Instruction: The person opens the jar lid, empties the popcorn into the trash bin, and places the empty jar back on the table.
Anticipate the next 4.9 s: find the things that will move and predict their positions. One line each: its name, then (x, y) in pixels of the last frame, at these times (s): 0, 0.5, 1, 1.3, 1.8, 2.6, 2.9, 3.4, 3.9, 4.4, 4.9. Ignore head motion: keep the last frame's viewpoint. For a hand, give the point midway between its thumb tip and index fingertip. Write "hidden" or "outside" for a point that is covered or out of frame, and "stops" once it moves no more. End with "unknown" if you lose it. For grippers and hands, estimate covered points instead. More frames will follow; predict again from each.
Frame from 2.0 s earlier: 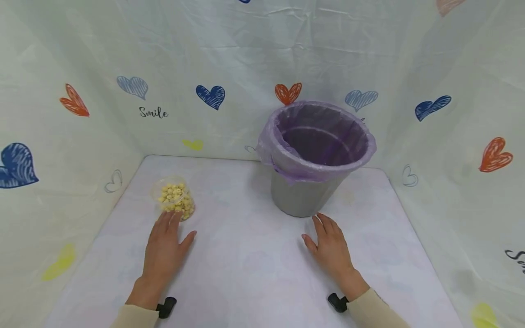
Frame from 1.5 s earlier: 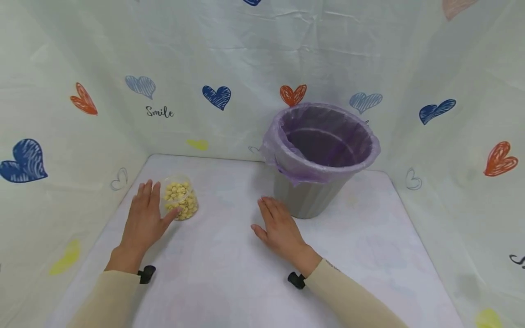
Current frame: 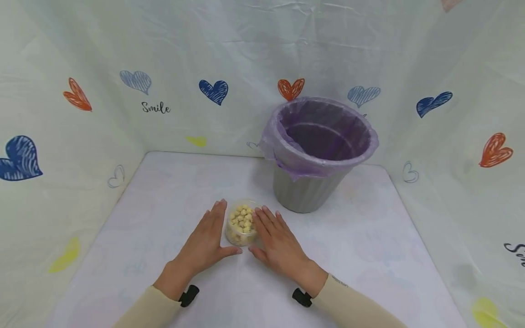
clear plastic jar: (242, 225) (256, 225) (255, 230) (253, 231) (252, 230) (250, 231) stops
clear round jar lid: (243, 218) (266, 223) (271, 229) (268, 230) (266, 230) (262, 231) (261, 232) (264, 232) (260, 230) stops
yellow popcorn: (242, 224) (258, 224) (255, 231) (253, 231) (252, 231) (250, 232) (248, 232) (250, 232) (247, 231) stops
left hand: (230, 229) (252, 229) (253, 230) (251, 231) (251, 232) (252, 234) (250, 235) (251, 233) (247, 231) stops
right hand: (250, 233) (268, 238) (269, 233) (263, 233) (260, 234) stops

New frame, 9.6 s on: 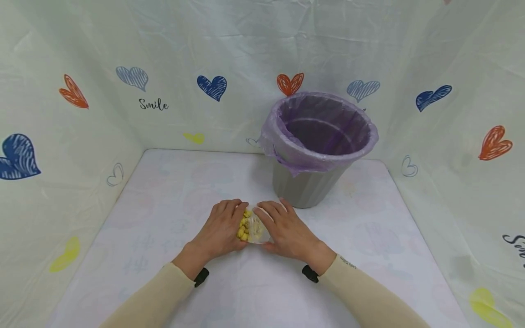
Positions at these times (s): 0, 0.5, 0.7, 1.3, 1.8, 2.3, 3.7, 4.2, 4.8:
clear plastic jar: (244, 225) (244, 225) (244, 224) (244, 225) (243, 223) (243, 220) (232, 217) (222, 198) (224, 156)
clear round jar lid: (258, 225) (258, 223) (258, 223) (257, 224) (259, 223) (288, 225) (328, 229) (334, 232) (334, 232)
yellow popcorn: (244, 226) (243, 226) (243, 225) (243, 226) (243, 224) (244, 222) (233, 219) (222, 201) (225, 160)
left hand: (244, 227) (243, 226) (242, 226) (242, 226) (240, 224) (235, 222) (222, 221) (212, 203) (212, 161)
right hand: (256, 229) (257, 225) (256, 226) (258, 228) (259, 227) (285, 225) (332, 227) (378, 166) (364, 135)

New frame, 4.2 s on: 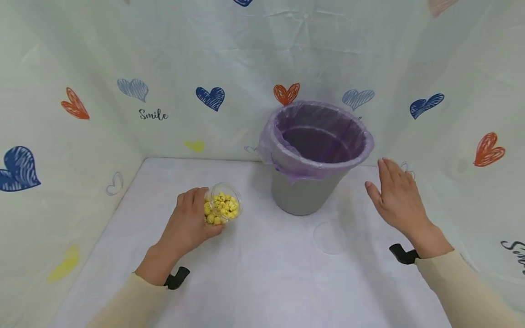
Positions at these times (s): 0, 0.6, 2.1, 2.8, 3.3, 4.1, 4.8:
clear plastic jar: (220, 206) (222, 164) (279, 113) (287, 114) (290, 116) (293, 118) (297, 121)
yellow popcorn: (221, 209) (222, 168) (279, 120) (284, 123) (288, 126) (288, 127) (288, 133)
left hand: (210, 211) (210, 169) (272, 108) (279, 109) (283, 106) (287, 107) (289, 107)
right hand: (374, 172) (359, 143) stops

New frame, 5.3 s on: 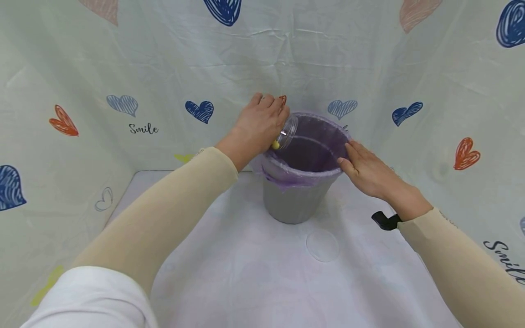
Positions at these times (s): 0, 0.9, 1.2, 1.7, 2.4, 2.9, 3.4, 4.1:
clear plastic jar: (285, 132) (288, 134) (288, 133) (288, 134) (289, 137) (289, 140) (287, 135) (269, 127)
left hand: (276, 117) (281, 121) (282, 118) (282, 118) (282, 125) (285, 130) (281, 122) (259, 120)

